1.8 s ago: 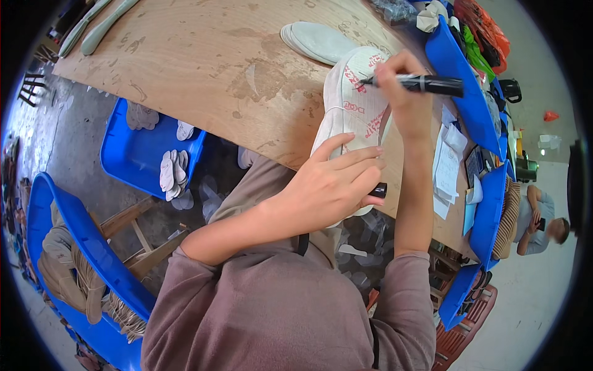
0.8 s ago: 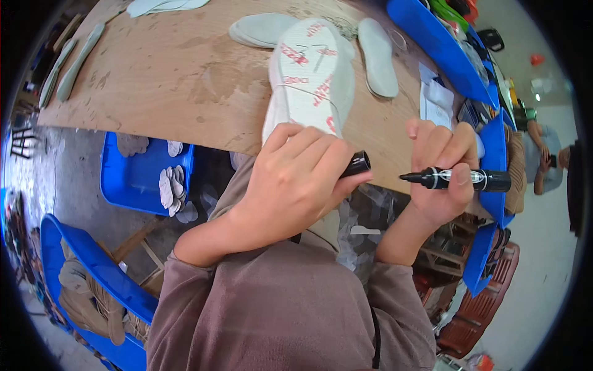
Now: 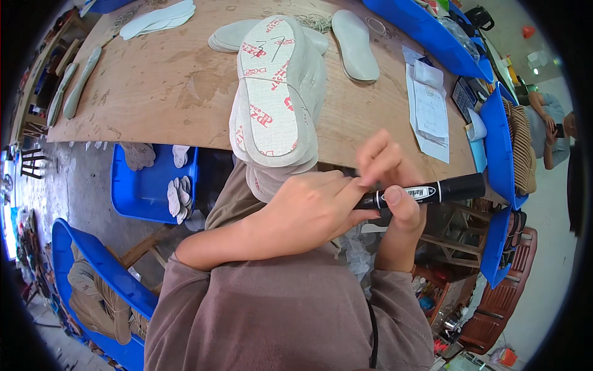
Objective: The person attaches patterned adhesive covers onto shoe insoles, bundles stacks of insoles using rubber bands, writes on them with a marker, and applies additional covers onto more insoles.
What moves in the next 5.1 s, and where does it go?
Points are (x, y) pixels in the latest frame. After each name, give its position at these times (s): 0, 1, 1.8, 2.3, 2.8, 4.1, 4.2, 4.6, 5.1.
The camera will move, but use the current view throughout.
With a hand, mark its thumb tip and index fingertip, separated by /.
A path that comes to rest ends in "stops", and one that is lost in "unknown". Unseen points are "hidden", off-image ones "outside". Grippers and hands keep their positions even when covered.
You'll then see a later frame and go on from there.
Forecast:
black marker pen: (428, 192) (457, 146) hidden hidden hidden hidden hidden hidden hidden
rubber-banded bundle of insoles: (274, 102) (274, 102) (265, 146) (106, 348) (143, 358) stops
left hand: (362, 218)/(360, 193) (212, 105)/(198, 87) (263, 154)/(238, 91) (115, 370)/(103, 366) (140, 365)/(141, 364) (201, 271)/(194, 265) (202, 268)/(194, 263) (195, 260)/(180, 257) (191, 265)/(177, 267)
right hand: (386, 197)/(366, 182) (452, 153)/(459, 155) (310, 147)/(285, 137) (109, 345)/(107, 323) (160, 351)/(151, 340) (187, 197)/(180, 196) (171, 186)/(167, 185) (163, 172)/(163, 173) (136, 143)/(132, 134)

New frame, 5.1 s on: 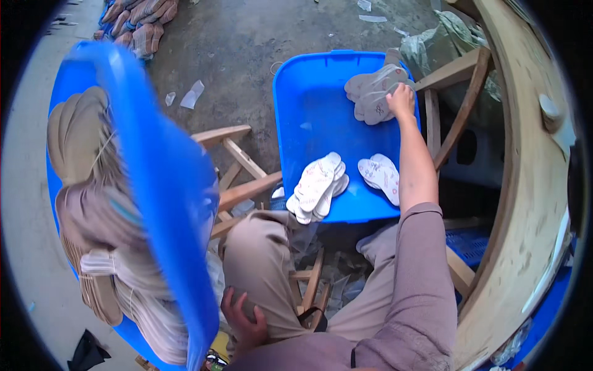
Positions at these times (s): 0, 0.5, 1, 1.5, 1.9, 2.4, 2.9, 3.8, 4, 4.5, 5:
stack of red-patterned insole covers: (374, 94) (372, 95) (382, 100) (378, 106) (384, 116) (369, 117) (370, 211) outside outside outside outside
blue-backed patterned cover marked 38: hidden hidden hidden hidden hidden (364, 127) (355, 204) outside outside outside outside
left hand: (256, 309)/(244, 294) (254, 308)/(236, 296) (252, 309)/(234, 297) (253, 309)/(238, 297) (258, 312)/(243, 300) (262, 314)/(251, 301) (271, 308)/(266, 299) (305, 353)/(315, 356) (322, 360)/(331, 363) outside outside
right hand: (388, 93)/(399, 85) (378, 67)/(402, 53) (392, 83)/(407, 70) (397, 112)/(404, 93) (404, 119)/(408, 114) (402, 138)/(395, 132) (387, 255)/(379, 234) outside outside outside outside

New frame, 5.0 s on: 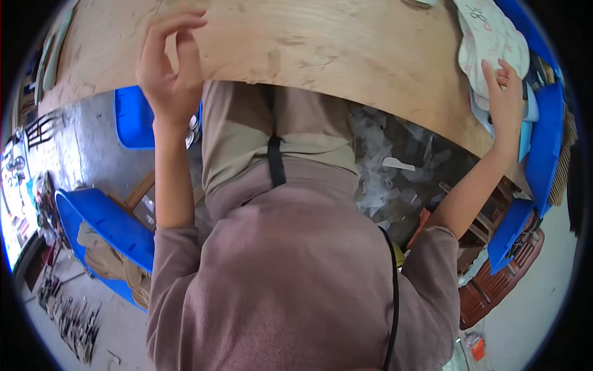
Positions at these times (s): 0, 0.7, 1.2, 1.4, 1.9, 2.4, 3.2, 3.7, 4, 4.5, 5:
blue-backed patterned cover marked 38: (483, 37) (476, 30) (464, 75) (425, 69) (439, 64) (421, 27) (501, 50) (416, 51) (365, 53) (318, 42) (328, 44)
tan insole with pale underside: outside outside outside outside (240, 16) (221, 18) (362, 38) (366, 49) (328, 70) stops
left hand: (191, 29)/(199, 17) (187, 42)/(194, 30) outside outside (264, 40)/(260, 33) (208, 8)/(192, 7) (232, 50)/(254, 21) (312, 74)/(328, 40) (226, 73)/(225, 43) (264, 31)/(266, 14) (264, 27)/(261, 12)
right hand: (485, 61)/(498, 61) (467, 46)/(491, 45) (445, 108)/(467, 78) (420, 121)/(447, 78) (438, 114)/(470, 73) (377, 68)/(381, 18) (453, 84)/(451, 40) (437, 88)/(439, 53) (394, 89)/(398, 35) (394, 97)/(415, 55) (391, 92)/(408, 61)

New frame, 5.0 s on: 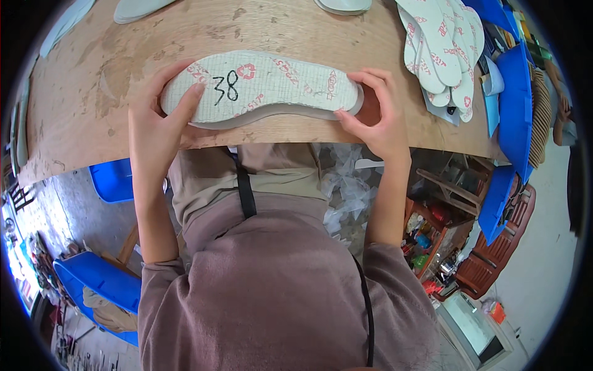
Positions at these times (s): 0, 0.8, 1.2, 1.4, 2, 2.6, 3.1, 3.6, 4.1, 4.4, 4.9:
blue-backed patterned cover marked 38: (261, 87) (260, 86) (281, 106) (272, 93) (281, 68) (466, 181) (409, 206) (412, 214) (287, 173) (261, 120) (250, 88)
tan insole with pale underside: (269, 110) (269, 110) (269, 110) (269, 110) (269, 110) (256, 88) (255, 73) (258, 74) (253, 67) stops
left hand: (197, 84)/(193, 66) (207, 84)/(202, 64) (228, 100)/(224, 51) (215, 80)/(216, 28) (188, 97)/(191, 52) (201, 116)/(200, 95) (200, 105)/(197, 85) (198, 99)/(201, 86) (256, 175)/(261, 144) (186, 131)/(196, 108) (181, 101)/(167, 75)
right hand: (339, 113)/(351, 77) (345, 118)/(356, 76) (332, 124)/(350, 71) (335, 128)/(356, 73) (283, 107)/(296, 49) (484, 188)/(486, 165) (381, 219)/(410, 184) (379, 232)/(407, 206) (331, 195)/(349, 146) (362, 145)/(380, 98) (328, 109)/(338, 74)

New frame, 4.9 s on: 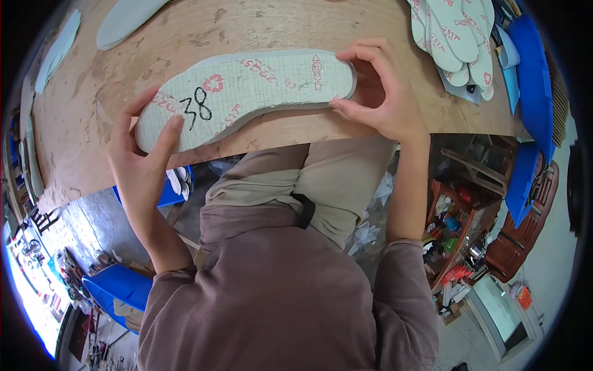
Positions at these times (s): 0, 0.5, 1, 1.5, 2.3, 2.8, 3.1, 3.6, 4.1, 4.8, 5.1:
blue-backed patterned cover marked 38: (246, 91) (244, 90) (251, 97) (284, 97) (288, 99) (302, 116) hidden hidden hidden hidden hidden
tan insole with pale underside: (250, 115) (250, 115) (250, 115) (278, 125) (280, 129) (314, 127) (232, 89) (89, 127) (74, 113) (78, 139) (78, 139)
left hand: (176, 118)/(157, 93) (178, 113)/(160, 89) (228, 104)/(205, 76) (217, 150)/(195, 114) (217, 152)/(202, 124) (203, 168)/(189, 140) (249, 206)/(234, 137) (85, 150)/(83, 147) (99, 110)/(88, 92) (99, 104)/(91, 87) (145, 82)/(143, 66)
right hand: (336, 100)/(341, 60) (333, 101)/(338, 62) (289, 127)/(255, 60) (303, 125)/(265, 88) (307, 131)/(272, 93) (332, 140)/(287, 105) (277, 103)/(260, 96) outside (166, 2)/outside (162, 4)/outside (161, 8)/(169, 1)

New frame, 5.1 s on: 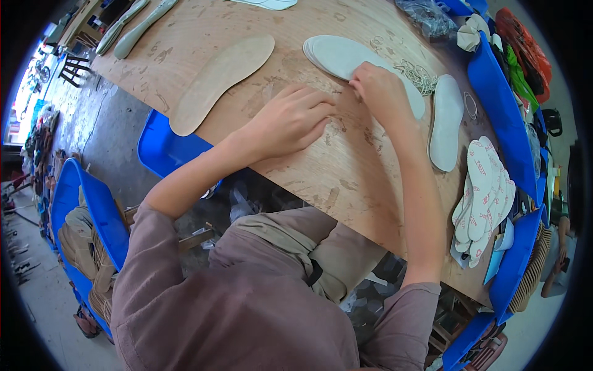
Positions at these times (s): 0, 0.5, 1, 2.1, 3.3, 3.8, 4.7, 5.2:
tan insole with pale underside: (363, 62) (367, 58) (368, 59) (502, 174) (342, 164) (351, 215) stops
red-patterned insole cover: hidden hidden hidden hidden (375, 214) (353, 189) (348, 188) (364, 198)
left hand: (325, 122)/(332, 112) (351, 78)/(348, 80) (348, 86)/(347, 80) (334, 81)/(338, 64) (319, 187)/(332, 174) (314, 168)/(314, 156) (313, 161)/(311, 146) (317, 196)/(334, 164)
right hand: (356, 81)/(362, 81) (363, 72)/(363, 70) (363, 70)/(364, 72) (524, 189)/(526, 193) (407, 246)/(428, 206) (392, 232)/(411, 205) (382, 230)/(398, 205) (362, 225)/(370, 193)

